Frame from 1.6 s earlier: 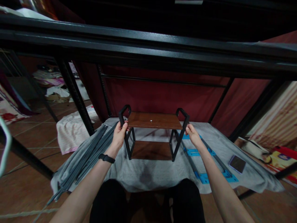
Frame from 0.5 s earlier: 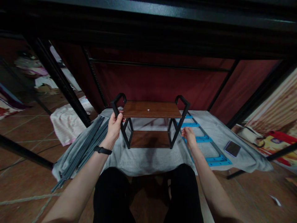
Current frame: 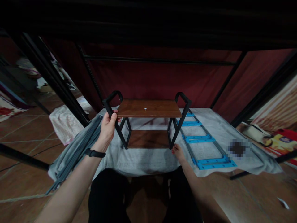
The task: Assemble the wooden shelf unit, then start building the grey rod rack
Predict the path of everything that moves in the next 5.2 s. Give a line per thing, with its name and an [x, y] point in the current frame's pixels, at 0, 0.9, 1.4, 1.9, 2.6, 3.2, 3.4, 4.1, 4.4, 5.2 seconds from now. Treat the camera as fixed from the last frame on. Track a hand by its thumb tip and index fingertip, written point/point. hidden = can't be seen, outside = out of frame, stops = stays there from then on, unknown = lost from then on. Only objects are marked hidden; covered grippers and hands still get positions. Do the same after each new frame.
left hand: [117, 114]/[117, 112] [114, 114]/[115, 112] [113, 114]/[114, 112] [119, 114]/[120, 112] [115, 115]/[117, 113] [112, 117]/[112, 112] [114, 120]/[111, 113] [115, 122]/[116, 118] [107, 111]/[111, 109] [119, 101]/[118, 102]

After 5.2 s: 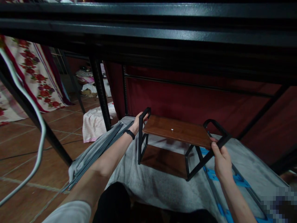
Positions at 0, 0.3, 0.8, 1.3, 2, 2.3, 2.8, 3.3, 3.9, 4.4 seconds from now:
right hand: [214, 144]/[211, 138] [211, 144]/[209, 138] [209, 142]/[207, 137] [210, 142]/[207, 138] [211, 142]/[208, 138] [212, 142]/[209, 138] [211, 142]/[209, 137] [215, 144]/[213, 136] [224, 149]/[218, 142] [222, 149]/[216, 141]

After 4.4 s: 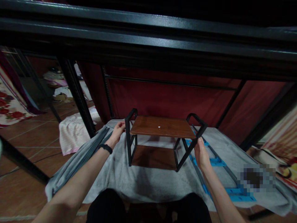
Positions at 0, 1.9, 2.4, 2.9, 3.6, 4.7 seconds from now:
two-tier wooden shelf with black frame: [158, 138] [153, 137] stops
right hand: [199, 138]/[195, 132] [182, 120]/[180, 119] [182, 119]/[181, 120] [180, 116]/[181, 118] [195, 135]/[193, 137] [192, 133]/[192, 138]

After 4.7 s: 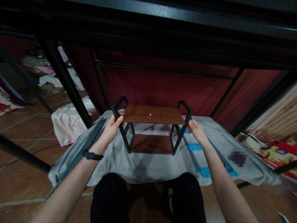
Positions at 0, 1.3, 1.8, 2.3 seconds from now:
left hand: [124, 117]/[124, 114] [126, 126]/[127, 124] stops

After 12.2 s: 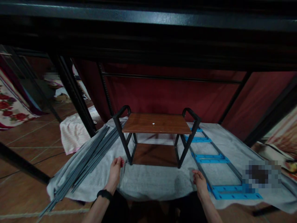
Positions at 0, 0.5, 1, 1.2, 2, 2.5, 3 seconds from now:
left hand: [123, 157]/[123, 161] [130, 188]/[133, 189] [134, 180]/[134, 182] [131, 181]/[131, 184] [131, 199]/[135, 200] [133, 200]/[136, 201] [130, 194]/[133, 195]
right hand: [195, 174]/[193, 173] [193, 175]/[191, 175] [191, 179]/[188, 181] [189, 180]/[186, 181] [187, 186]/[184, 187] [188, 198]/[184, 198] [189, 198]/[184, 197]

